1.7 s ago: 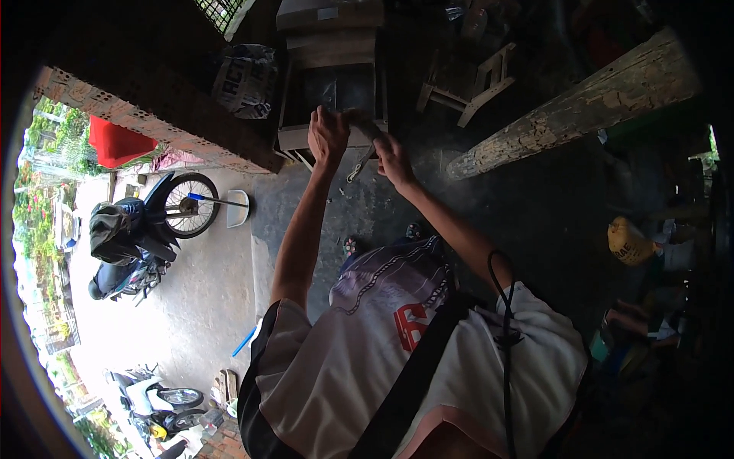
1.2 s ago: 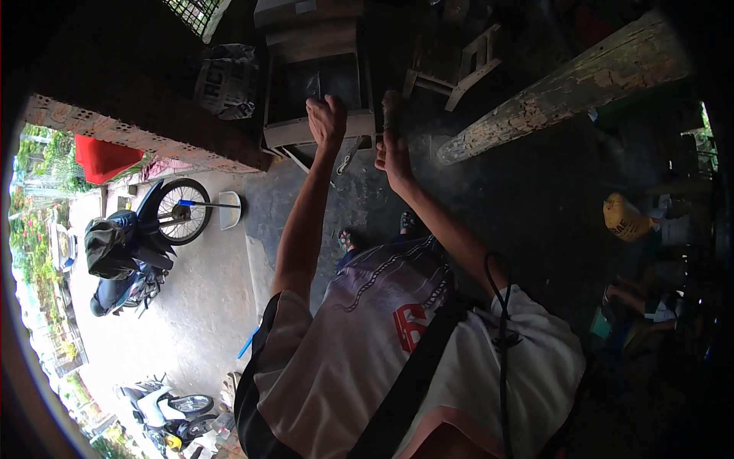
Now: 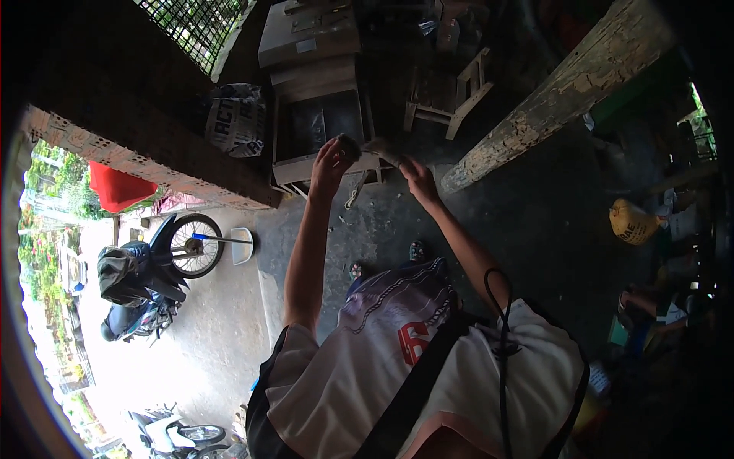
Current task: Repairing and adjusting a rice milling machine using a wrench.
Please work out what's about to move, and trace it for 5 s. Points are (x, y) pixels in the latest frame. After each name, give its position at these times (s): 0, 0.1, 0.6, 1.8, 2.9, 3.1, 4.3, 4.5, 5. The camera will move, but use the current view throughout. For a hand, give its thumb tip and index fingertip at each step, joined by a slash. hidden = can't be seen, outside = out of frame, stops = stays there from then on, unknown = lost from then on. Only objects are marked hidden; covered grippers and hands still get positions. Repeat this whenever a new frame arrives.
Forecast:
small hand brush with tan bristles: (385, 151) (392, 148) (377, 159) (378, 153) (385, 154) (395, 142) (380, 139) (380, 145) (370, 155)
round red and metal machine part: (349, 148) (346, 152) (348, 148) (354, 166) (360, 162) (357, 159) (350, 166) (352, 163) (346, 167)
left hand: (351, 160)/(343, 139) (350, 160)/(342, 141) (345, 154)/(339, 139) (358, 174)/(352, 154) (357, 164)/(356, 152) (347, 156)/(352, 148) (349, 174)/(343, 156) (350, 177)/(345, 159) (338, 162)/(340, 156)
right hand: (402, 168)/(399, 161) (408, 163)/(406, 159) (405, 165)/(408, 175) (399, 165)/(394, 169) (411, 154)/(407, 156) (417, 150)/(414, 149) (396, 147)/(393, 144) (394, 149)/(393, 147) (396, 156)/(395, 154)

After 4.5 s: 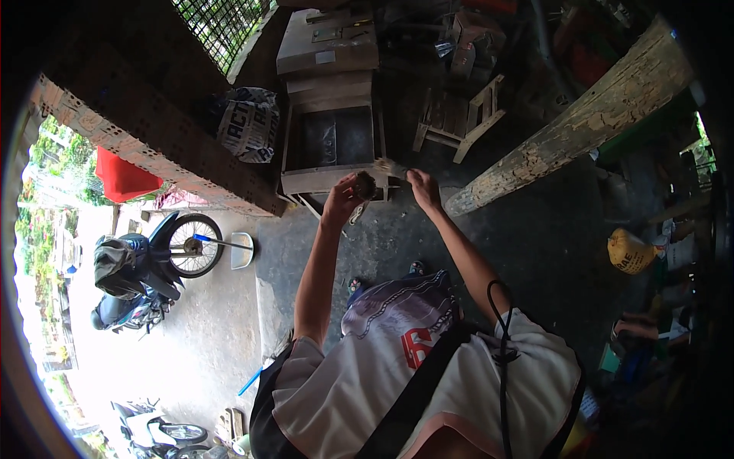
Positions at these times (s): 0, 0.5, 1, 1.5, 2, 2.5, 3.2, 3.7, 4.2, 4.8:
small hand brush with tan bristles: (391, 169) (381, 177) (395, 171) (381, 165) (393, 177) (395, 185) (390, 195) (382, 164) (378, 178) (381, 185)
round red and metal machine part: (364, 185) (358, 188) (362, 180) (353, 176) (346, 174) (353, 172) (352, 186) (347, 177) stops
left hand: (361, 198)/(357, 180) (350, 183)/(352, 177) (354, 177)/(354, 170) (346, 175)/(348, 169) (327, 173)/(336, 171) (334, 174)/(341, 168) (351, 182)/(347, 178) stops
right hand: (405, 173)/(404, 171) (406, 180)/(405, 179) (408, 178)/(410, 175) (399, 180)/(401, 171) (399, 192)/(403, 183) (405, 192)/(404, 195) (403, 199)/(407, 204) (398, 185)/(400, 184) (392, 191)/(391, 189) (392, 195)/(397, 196)

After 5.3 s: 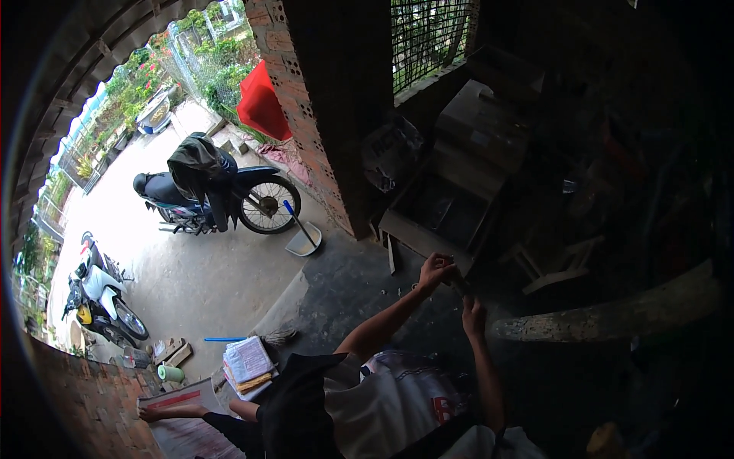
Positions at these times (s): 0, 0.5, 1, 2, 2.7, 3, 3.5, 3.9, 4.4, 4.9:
small hand brush with tan bristles: (462, 287) (458, 280) (455, 281) (466, 283) (461, 284) (460, 280) (490, 306) (463, 418) (486, 384) (527, 311)
round red and metal machine part: (447, 267) (437, 270) (438, 268) (450, 265) (455, 259) (454, 258) (415, 260) (299, 329) (392, 291) (443, 272)
left hand: (454, 264)/(448, 256) (443, 265)/(438, 260) (442, 264)/(435, 258) (456, 263)/(449, 255) (460, 262)/(455, 253) (460, 259)/(455, 250) (423, 269)/(417, 260) (304, 334)/(298, 329) (397, 299)/(391, 291) (444, 281)/(440, 274)
right hand: (470, 296)/(470, 299) (466, 293)/(466, 298) (469, 288)/(469, 295) (480, 285)/(476, 291) (462, 288)/(456, 295) (466, 287)/(461, 290) (489, 313)/(481, 317) (466, 418)/(457, 422) (484, 389)/(482, 397) (535, 319)/(530, 323)

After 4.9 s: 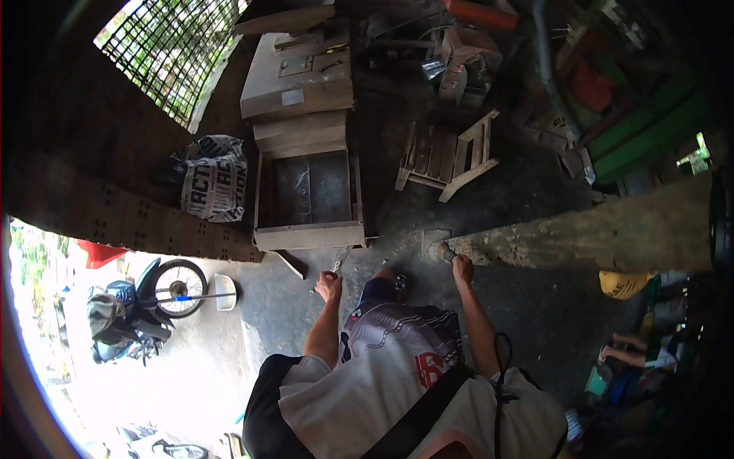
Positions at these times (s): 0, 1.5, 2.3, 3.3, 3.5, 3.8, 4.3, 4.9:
small hand brush with tan bristles: (446, 251) (408, 84) (396, 66) (293, 74) (286, 76) (277, 82) (296, 80) (302, 69)
round red and metal machine part: (330, 277) (324, 110) (285, 67) stops
left hand: (340, 279)/(331, 275) (316, 113)/(319, 108) (301, 77)/(285, 74) (382, 166)/(383, 169) (389, 171)/(390, 174) (404, 176)/(406, 179) (390, 174)/(392, 176) (390, 153)/(393, 155)
right hand: (459, 256)/(456, 259) (414, 80)/(416, 84) (401, 60)/(402, 62) (302, 72)/(303, 71) (290, 77)/(294, 76) (282, 79)/(286, 79) (305, 75)/(301, 73) (312, 66)/(304, 65)

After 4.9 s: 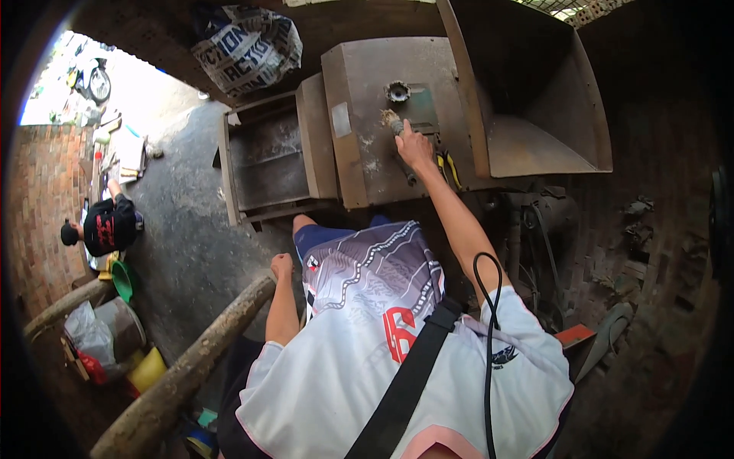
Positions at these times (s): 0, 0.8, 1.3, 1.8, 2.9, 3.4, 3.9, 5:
small hand brush with tan bristles: (392, 122) (362, 145) (346, 174) (352, 171) (378, 183) (368, 184) (385, 171) hidden
left hand: (286, 255)/(289, 258) (352, 317)/(353, 317) (336, 291)/(339, 289) (395, 317)/(397, 316) (364, 302)/(365, 301) (357, 294)/(358, 294) (354, 301)/(353, 301) (349, 254)/(351, 252)
right hand: (395, 139)/(405, 123) (376, 154)/(378, 136) (367, 176)/(366, 159) (368, 173)/(372, 161) (381, 195)/(391, 186) (379, 196)/(389, 182) (380, 187)/(395, 177) (414, 183)/(417, 171)

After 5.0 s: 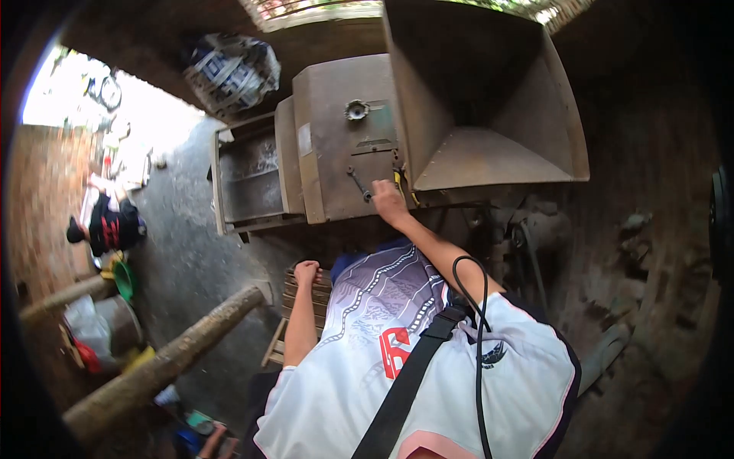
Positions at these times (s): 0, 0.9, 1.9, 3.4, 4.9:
steel wrench: (359, 184) (385, 205) (483, 370) (486, 370) (507, 412)
left hand: (315, 272)/(317, 270) (306, 235)/(307, 237) (446, 252)/(442, 252) (555, 360)/(555, 357) (550, 362)/(562, 357)
right hand: (370, 201)/(373, 189) (388, 222)/(391, 223) (468, 365)/(467, 366) (477, 368)/(477, 369) (496, 412)/(498, 414)

